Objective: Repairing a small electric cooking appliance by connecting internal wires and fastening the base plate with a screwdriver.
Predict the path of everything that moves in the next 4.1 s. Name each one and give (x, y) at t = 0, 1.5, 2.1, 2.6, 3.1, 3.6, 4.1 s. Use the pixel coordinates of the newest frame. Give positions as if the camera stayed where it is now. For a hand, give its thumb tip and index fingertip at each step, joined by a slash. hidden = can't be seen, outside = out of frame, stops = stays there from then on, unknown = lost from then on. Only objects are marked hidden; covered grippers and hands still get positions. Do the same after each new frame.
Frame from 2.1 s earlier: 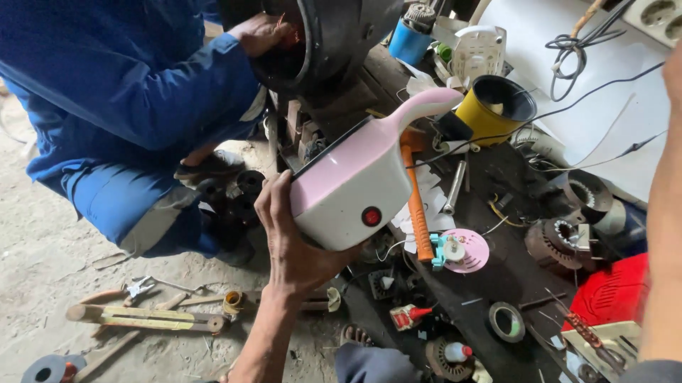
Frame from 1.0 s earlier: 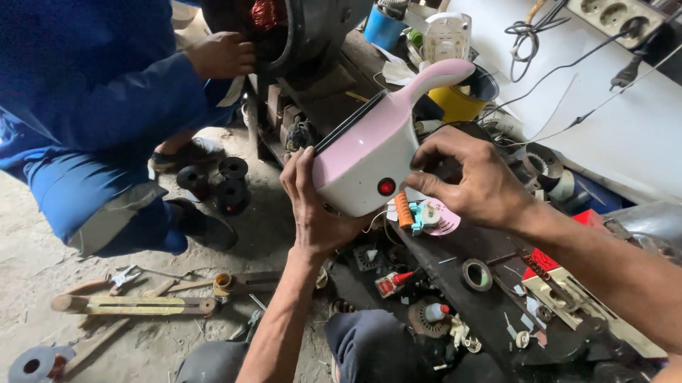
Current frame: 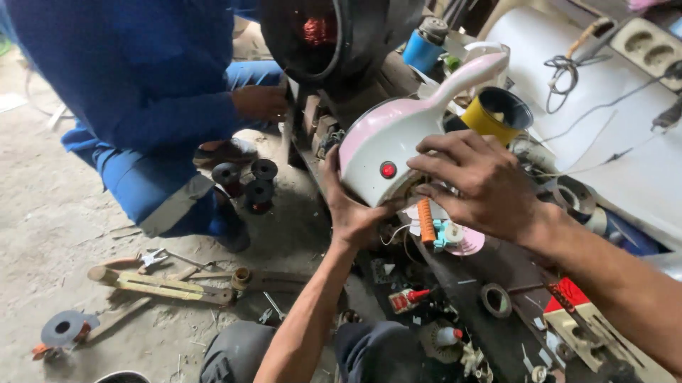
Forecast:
white and pink electric cooking pot: (389, 151) (419, 161) (415, 165) (406, 178) (415, 193) (446, 182) (477, 203)
left hand: (409, 206)/(341, 146) (437, 213)/(377, 150) (424, 213)/(368, 154) (415, 227)/(358, 167) (426, 242)/(369, 176) (441, 250)/(383, 184) (459, 262)/(415, 190)
right hand: (422, 185)/(415, 160) (428, 189)/(422, 178) (449, 182)/(413, 171) (432, 194)/(401, 186) (440, 212)/(400, 178) (395, 252)/(381, 237) (425, 243)/(410, 227)

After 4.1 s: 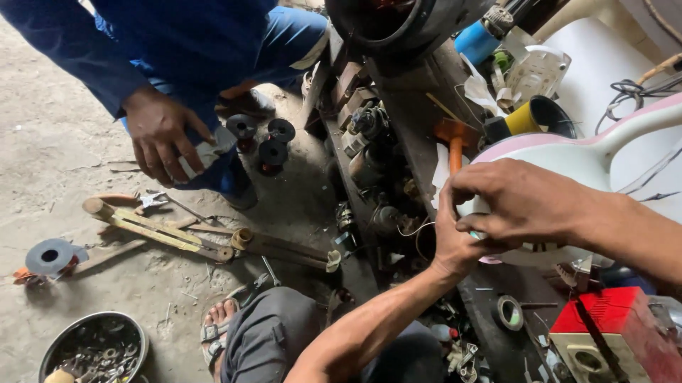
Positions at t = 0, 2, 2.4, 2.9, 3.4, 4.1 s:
white and pink electric cooking pot: (538, 191) (394, 188) (221, 361) outside outside outside
left hand: (510, 244)/(468, 174) (386, 252)/(305, 183) outside outside outside outside

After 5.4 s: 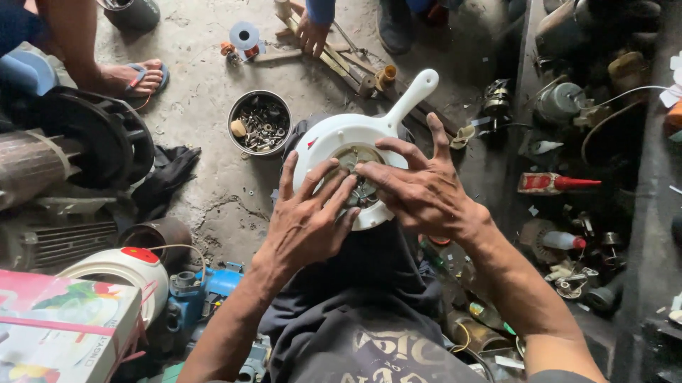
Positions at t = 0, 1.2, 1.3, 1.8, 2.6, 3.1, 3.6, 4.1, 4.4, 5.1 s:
white and pink electric cooking pot: (350, 170) (336, 176) (337, 175) (355, 176) stops
round pink vented base plate: hidden outside outside outside (358, 150) (355, 151) (367, 168) (373, 172) (372, 171) (413, 142)
small brass screw: hidden outside outside (681, 132) (368, 135) (365, 137) (382, 152) (388, 151) (385, 153) hidden
small brass screw: hidden outside outside (640, 152) (346, 166) (343, 165) (353, 181) (359, 186) (359, 184) (397, 163)
left hand: (358, 204)/(354, 173) (347, 214)/(343, 173) (346, 214)/(343, 177) (375, 204)/(379, 173) (337, 159)/(330, 136) (325, 159)/(326, 142) (340, 176)/(339, 149) (347, 179)/(348, 157) (350, 177)/(349, 153) (378, 157)/(375, 134)
right hand: (379, 182)/(359, 164) outside outside outside (374, 189)/(372, 150) (392, 136)/(380, 121) (405, 142)/(388, 136) (382, 167)/(386, 134) (378, 157)/(380, 144) (423, 176)/(422, 182)

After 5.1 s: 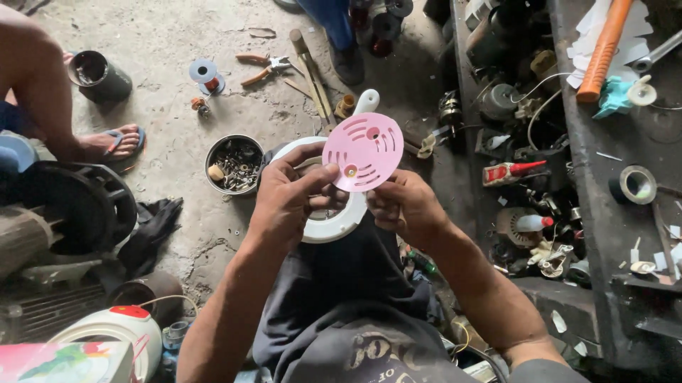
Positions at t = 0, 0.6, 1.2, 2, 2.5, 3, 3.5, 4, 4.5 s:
white and pink electric cooking pot: (318, 191) (318, 191) (318, 191) (318, 191) (318, 191) (318, 191) (318, 191) (318, 191) (304, 188)
round pink vented base plate: (362, 152) (360, 161) (354, 151) (354, 161) (300, 173) (311, 177) (317, 155) (310, 194) (311, 189)
small brass screw: (351, 171) (348, 178) (347, 167) (348, 179) (548, 143) hidden hidden hidden hidden
left hand: (331, 167)/(329, 149) (339, 177)/(335, 155) (344, 167)/(335, 159) (348, 174)/(342, 173) (280, 190)/(262, 151) (287, 190)/(272, 158) (279, 172)/(268, 149) (281, 207)/(274, 193) (307, 216)/(287, 188)
right hand: (377, 182)/(378, 187) (349, 188)/(359, 189) (358, 186)/(360, 185) (355, 182)/(348, 174) (563, 149)/(565, 138) (611, 146)/(614, 165) (344, 142)/(346, 128) (343, 182)/(339, 173) (330, 174)/(330, 171)

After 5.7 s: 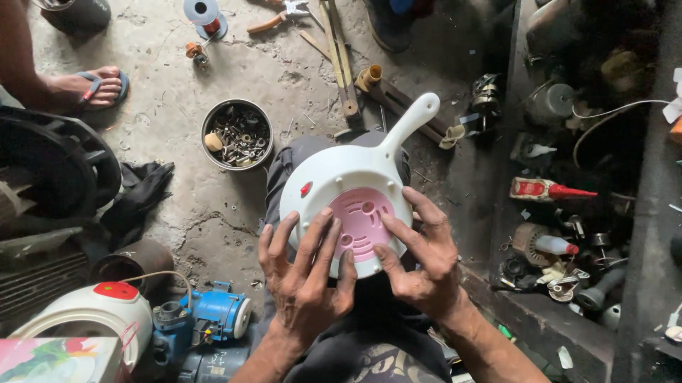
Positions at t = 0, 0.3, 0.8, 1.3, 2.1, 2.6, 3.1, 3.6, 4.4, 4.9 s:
white and pink electric cooking pot: (343, 211) (342, 212) (339, 214) (355, 223) (349, 211) (348, 213) (348, 214) (347, 216) (342, 212) (348, 216)
round pink vented base plate: (359, 223) (354, 229) (351, 230) (367, 235) (362, 226) (363, 226) (363, 226) (363, 228) (355, 230) (364, 231)
small brass screw: hidden hidden hidden hidden (387, 220) (373, 213) (371, 211) (372, 213) stops
left hand: (348, 253)/(339, 221) (356, 252)/(343, 219) (355, 252)/(339, 221) (370, 258)/(355, 224) (366, 246)/(350, 213) (368, 249)/(349, 214) (367, 251)/(350, 215) (367, 246)/(351, 217) (358, 251)/(343, 218) (385, 255)/(347, 200)
right hand: (378, 248)/(382, 217) (376, 256)/(381, 223) outside outside (400, 243)/(403, 228) (380, 222)/(376, 213) (381, 221)/(377, 207) (376, 208)/(370, 212) (455, 214)/(455, 209) (426, 263)/(435, 253)

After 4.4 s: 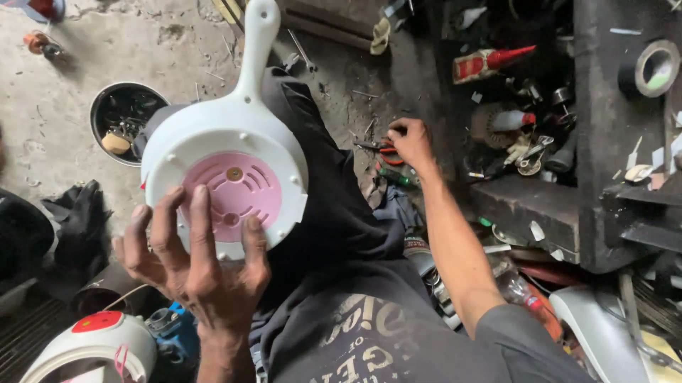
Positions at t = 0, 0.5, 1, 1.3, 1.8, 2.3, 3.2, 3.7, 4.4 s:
round pink vented base plate: (231, 196) (247, 192) (251, 189) (250, 190) (246, 193) stops
green and black screwdriver: (396, 177) (391, 182) (430, 101) (427, 147) (287, 206) (253, 227) (226, 231) (219, 230) (165, 269)
left hand: (248, 216)/(207, 188) (285, 208)/(207, 166) (286, 210)/(213, 169) (281, 209)/(213, 169) (279, 211)/(209, 173) (280, 212)/(208, 172) (279, 212)/(209, 171) (284, 211)/(208, 172) (283, 208)/(206, 169)
right hand: (392, 134)/(391, 129) (392, 191)/(399, 178) (434, 107)/(460, 74) (490, 155)/(493, 101) (318, 216)/(366, 184) (294, 223)/(323, 209) (287, 222)/(288, 193) (295, 224)/(261, 195) (248, 231)/(217, 192)

